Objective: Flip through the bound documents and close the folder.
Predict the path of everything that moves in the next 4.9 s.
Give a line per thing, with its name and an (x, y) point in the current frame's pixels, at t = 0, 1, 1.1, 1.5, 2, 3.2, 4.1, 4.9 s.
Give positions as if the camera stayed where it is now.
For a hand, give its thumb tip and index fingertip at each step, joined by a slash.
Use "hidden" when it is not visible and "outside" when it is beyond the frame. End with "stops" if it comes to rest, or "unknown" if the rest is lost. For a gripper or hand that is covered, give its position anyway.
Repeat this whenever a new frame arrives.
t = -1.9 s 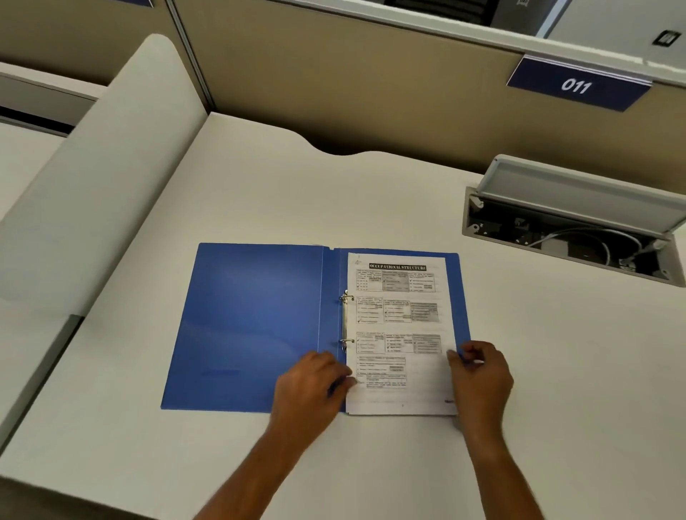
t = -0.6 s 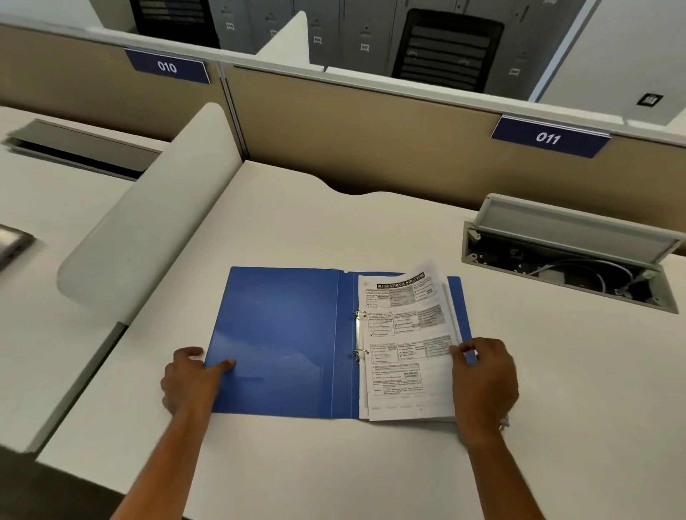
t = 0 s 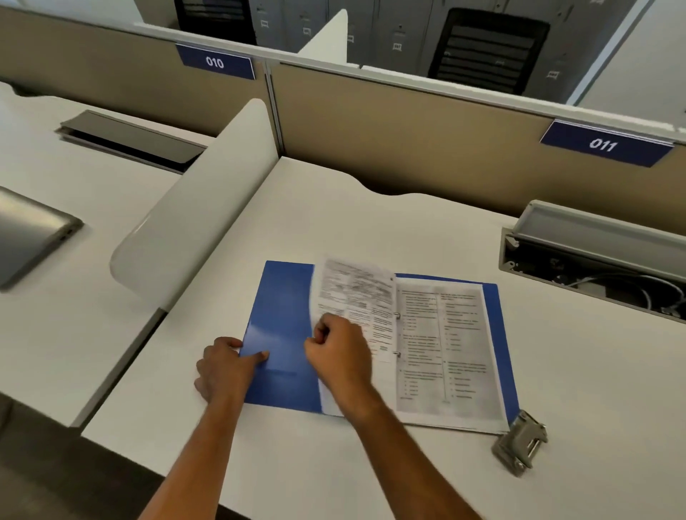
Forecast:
left hand: (266, 352)/(237, 346) (268, 353)/(238, 347) (267, 353)/(238, 347) (268, 352)/(241, 351) (268, 350)/(245, 356) (268, 350)/(242, 356) (270, 346)/(257, 359) (271, 345)/(257, 357)
right hand: (316, 344)/(317, 346) (471, 368)/(506, 370) (472, 370)/(499, 372) (485, 360)/(494, 366) (396, 319)/(406, 325) (474, 365)/(500, 364) (470, 340)/(477, 350) (482, 342)/(496, 345)

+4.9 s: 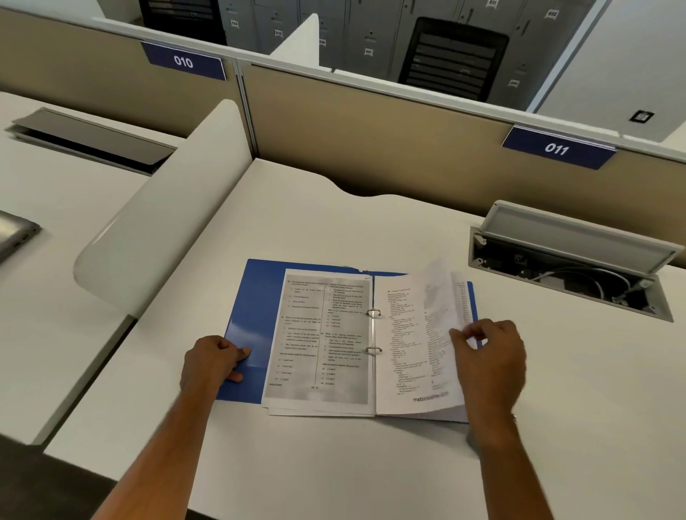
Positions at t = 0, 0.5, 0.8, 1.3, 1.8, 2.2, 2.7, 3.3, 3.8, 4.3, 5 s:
stack of printed documents: (374, 343) (373, 344) (372, 344) (372, 344) (374, 344) (332, 338) (322, 341) (320, 340) (324, 342) stops
right hand: (453, 334)/(466, 336) (283, 332)/(290, 332) (270, 348)/(277, 351) (447, 364)/(483, 364) (455, 342)/(460, 344) (338, 315)/(347, 319) (280, 330)/(290, 332) (308, 353)/(317, 329) (245, 420)/(265, 372) (286, 419)/(284, 385) (278, 414)/(264, 401)

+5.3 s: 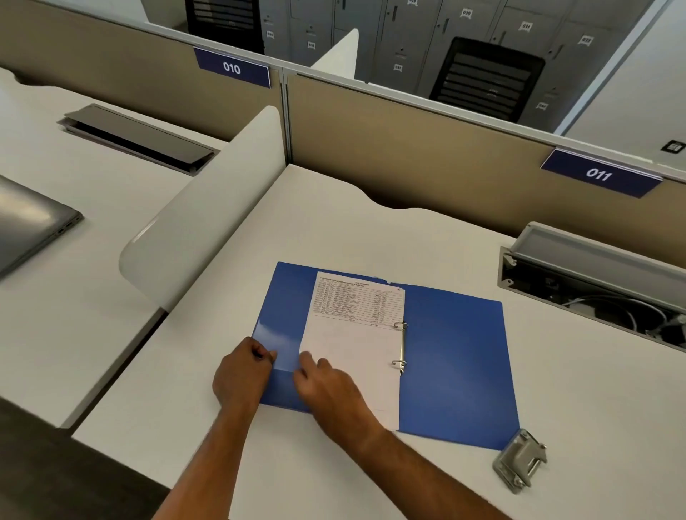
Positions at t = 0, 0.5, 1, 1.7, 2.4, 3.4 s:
blue ring binder folder: (384, 352) (379, 350) (382, 353) (383, 352) (393, 349) (465, 364)
stack of printed documents: (353, 348) (446, 339) (453, 368) (450, 366) (452, 366) hidden
left hand: (270, 348)/(259, 354) (268, 351)/(261, 358) (270, 351)/(261, 359) (282, 349)/(249, 350) (275, 308)/(280, 311) (428, 363)/(398, 325)
right hand: (318, 403)/(308, 386) (474, 367)/(499, 348) (497, 425)/(515, 417) (409, 397)/(424, 371) (449, 372)/(463, 341) (533, 369)/(529, 378)

